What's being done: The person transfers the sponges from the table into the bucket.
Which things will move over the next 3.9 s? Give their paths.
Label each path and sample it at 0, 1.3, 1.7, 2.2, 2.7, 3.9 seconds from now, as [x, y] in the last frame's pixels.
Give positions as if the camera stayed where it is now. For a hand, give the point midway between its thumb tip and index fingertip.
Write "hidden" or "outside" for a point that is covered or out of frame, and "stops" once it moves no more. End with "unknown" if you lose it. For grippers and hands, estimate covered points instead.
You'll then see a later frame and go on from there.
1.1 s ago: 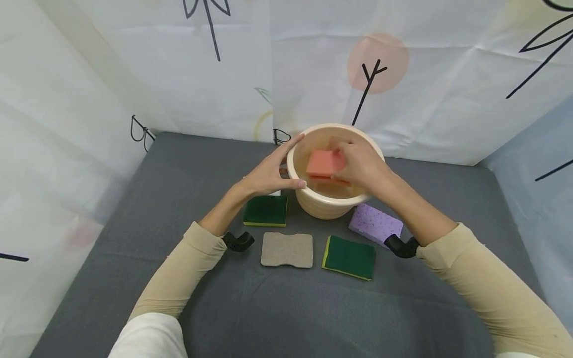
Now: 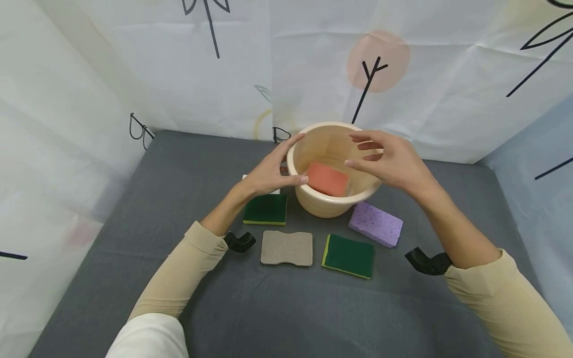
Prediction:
purple porous sponge: [376, 224] [376, 224] [376, 224] [375, 223] [377, 222] [411, 211]
right hand: [348, 150] [401, 188] [388, 207] [372, 224] [375, 225] [408, 213]

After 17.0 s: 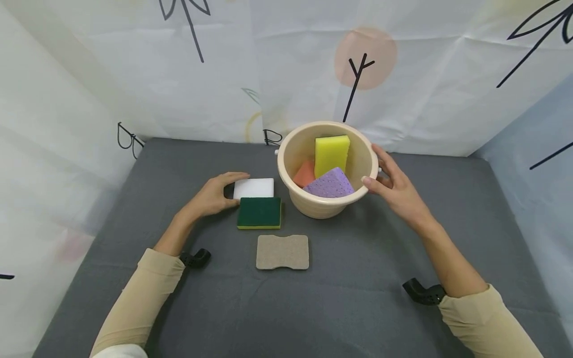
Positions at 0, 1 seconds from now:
white foam sponge: [254, 188] [251, 176]

